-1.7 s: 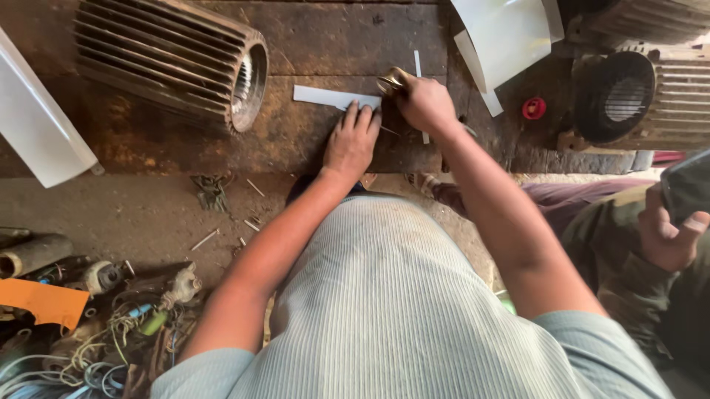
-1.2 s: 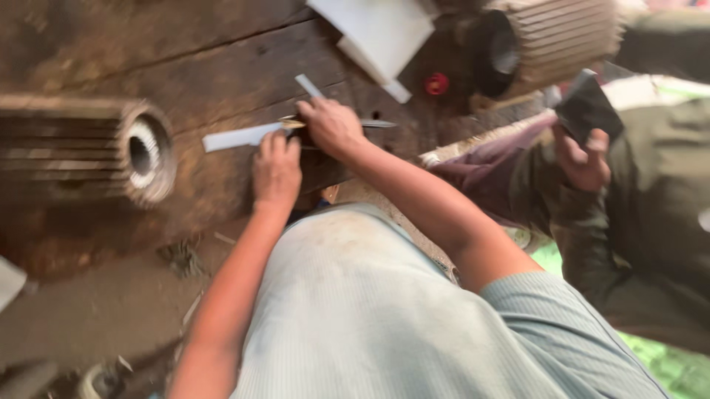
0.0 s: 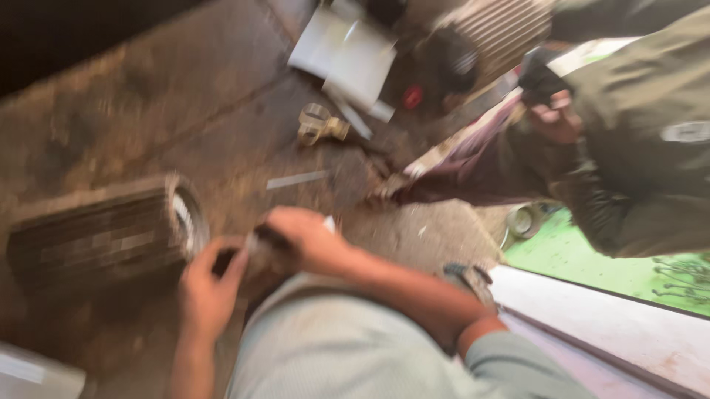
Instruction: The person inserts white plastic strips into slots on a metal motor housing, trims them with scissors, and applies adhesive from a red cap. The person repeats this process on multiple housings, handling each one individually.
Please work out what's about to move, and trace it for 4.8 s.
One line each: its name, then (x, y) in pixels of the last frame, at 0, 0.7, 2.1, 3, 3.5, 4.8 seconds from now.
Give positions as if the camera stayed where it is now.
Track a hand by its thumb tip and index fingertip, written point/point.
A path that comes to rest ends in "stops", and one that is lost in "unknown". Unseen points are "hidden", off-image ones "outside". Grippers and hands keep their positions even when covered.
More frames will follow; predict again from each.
short white plastic strip: (291, 233) (269, 259) hidden (214, 228) (211, 222) hidden
left hand: (246, 251)/(240, 240) (211, 276)/(208, 272) (25, 302)/(15, 313) (47, 237)/(66, 227) (20, 267)/(41, 253) (17, 269)/(14, 263)
right hand: (271, 249)/(259, 226) (237, 289)/(216, 266) (205, 246)/(199, 228) outside (192, 240)/(186, 225) (194, 233)/(187, 218)

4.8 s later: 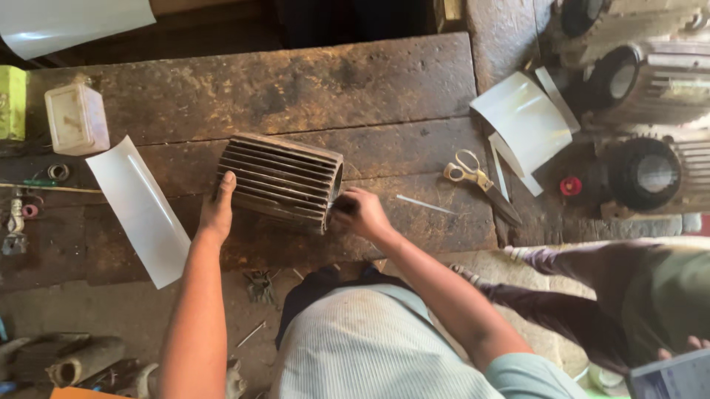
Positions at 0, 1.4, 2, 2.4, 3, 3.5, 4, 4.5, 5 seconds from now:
dark finned motor housing with white inserts: (278, 183) (285, 182) (285, 180) (287, 181) (287, 184) (287, 184) (286, 178) (291, 179) (302, 180)
left hand: (230, 176)/(222, 169) (233, 175)/(234, 171) (233, 177)/(234, 175) (233, 175)/(235, 173) (233, 178)/(229, 176) (234, 180)/(238, 183) (207, 165)/(213, 172) (249, 174)/(259, 176) (258, 186)/(267, 187)
right hand: (338, 214)/(340, 199) (337, 201)/(329, 180) (403, 129)/(388, 134) (336, 204)/(336, 190) (338, 208)/(333, 191) (337, 203)/(332, 185) (359, 225)/(358, 215) (372, 229)/(377, 221) (375, 224)/(383, 220)

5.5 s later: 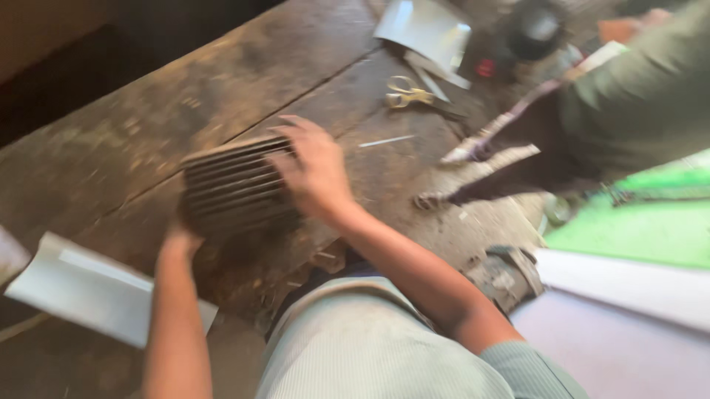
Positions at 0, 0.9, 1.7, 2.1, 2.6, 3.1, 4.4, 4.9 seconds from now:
dark finned motor housing with white inserts: (241, 188) (272, 208) (286, 202) (279, 191) (294, 197) (293, 202) (293, 213) (291, 211)
left hand: (217, 193)/(217, 175) (265, 266)/(242, 246) (288, 197)/(273, 175) (280, 171)/(257, 181) (297, 195)/(274, 166) (297, 205)/(272, 177) (295, 217)/(274, 193) unknown
right hand: (278, 163)/(281, 136) (249, 200)/(225, 169) (335, 169)/(327, 168) (316, 179)/(312, 178) (312, 187)/(314, 195) (303, 191)/(307, 194) (315, 193)/(313, 191) (318, 206)/(316, 209)

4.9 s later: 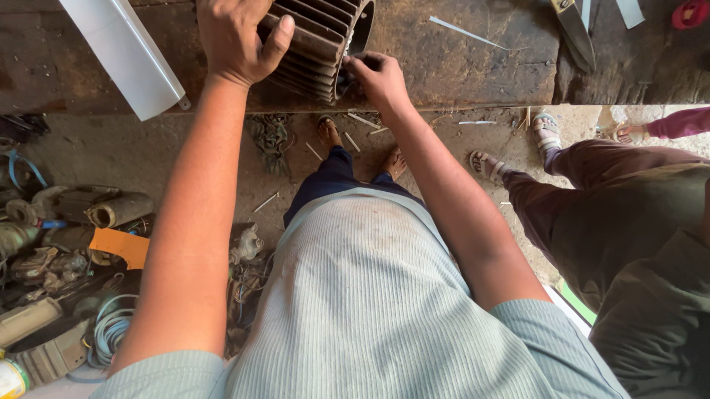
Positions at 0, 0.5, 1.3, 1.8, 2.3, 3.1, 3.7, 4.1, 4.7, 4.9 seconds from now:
dark finned motor housing with white inserts: (298, 30) (299, 28) (279, 3) outside (259, 1) outside outside outside outside outside
long white plastic sheet: (122, 44) (122, 44) (122, 44) (122, 44) (122, 44) (122, 44) (84, 32) (95, 42) stops
right hand: (349, 61)/(348, 66) (351, 54)/(353, 59) (399, 67)/(399, 75) (397, 70)/(398, 78) (471, 49)/(442, 38) (345, 1)/outside (374, 3)/outside (276, 34)/outside (253, 3)/outside outside

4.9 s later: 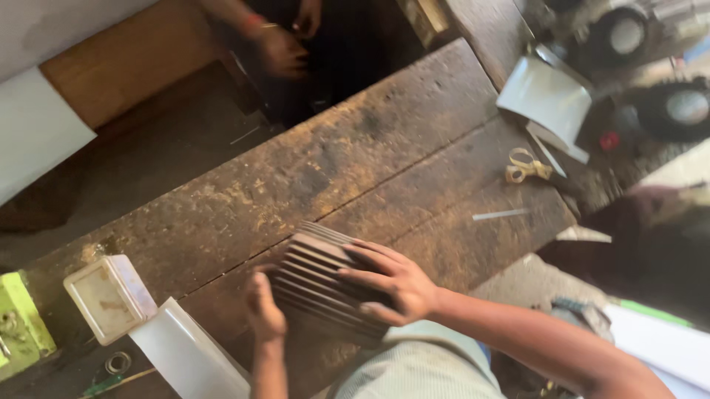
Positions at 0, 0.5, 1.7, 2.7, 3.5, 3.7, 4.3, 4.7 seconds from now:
gold-handled scissors: (543, 171) (543, 171) (543, 171) (543, 171) (551, 190) (549, 188) (552, 189) (490, 212)
dark finned motor housing with white inserts: (333, 283) (225, 299) (264, 297) stops
rusty finned motor housing with feet: (682, 109) (682, 109) (682, 109) (682, 109) (682, 109) (682, 109) (701, 109) (704, 102)
curved white plastic sheet with offcuts: (545, 98) (545, 98) (545, 98) (539, 42) (574, 59) stops
left hand: (257, 278)/(272, 269) (124, 298)/(144, 282) (324, 312)/(309, 307) (413, 280)/(395, 269) (445, 260)/(435, 243) (441, 265)/(431, 249) (531, 223)/(549, 195) (473, 240)/(487, 211)
right hand: (364, 312)/(343, 273) (258, 339)/(235, 296) (549, 168)/(580, 128) (490, 77)/(517, 38) (563, 189)/(574, 167) (657, 135)/outside (678, 138)/outside (682, 128)/outside

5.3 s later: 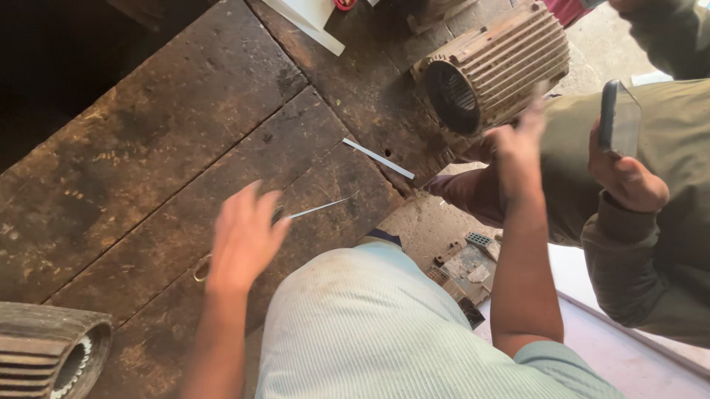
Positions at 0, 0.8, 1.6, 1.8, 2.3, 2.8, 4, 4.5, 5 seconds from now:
gold-handled scissors: (227, 255) (227, 255) (227, 255) (227, 255) (227, 255) (245, 258) (146, 318) stops
rusty finned motor housing with feet: (494, 72) (437, 108) (289, 126) (210, 148) (187, 206) (187, 208) (175, 217) (197, 231) (218, 246)
wide white plastic strip: hidden hidden hidden hidden hidden hidden (343, 97) (341, 101) (376, 129)
left hand: (288, 225)/(276, 196) (428, 62)/(422, 57) (217, 136)/(226, 114) (124, 169)/(138, 139) (91, 236)/(105, 204) (283, 270)/(287, 249) (149, 144)/(97, 153) unknown
right hand: (498, 124)/(553, 84) (473, 153)/(457, 141) (330, 137)/(316, 139) (251, 157)/(236, 148) (225, 250)/(217, 212) (323, 187)/(321, 178) (379, 119)/(380, 109) (370, 118)/(367, 103) (399, 176)/(401, 149)

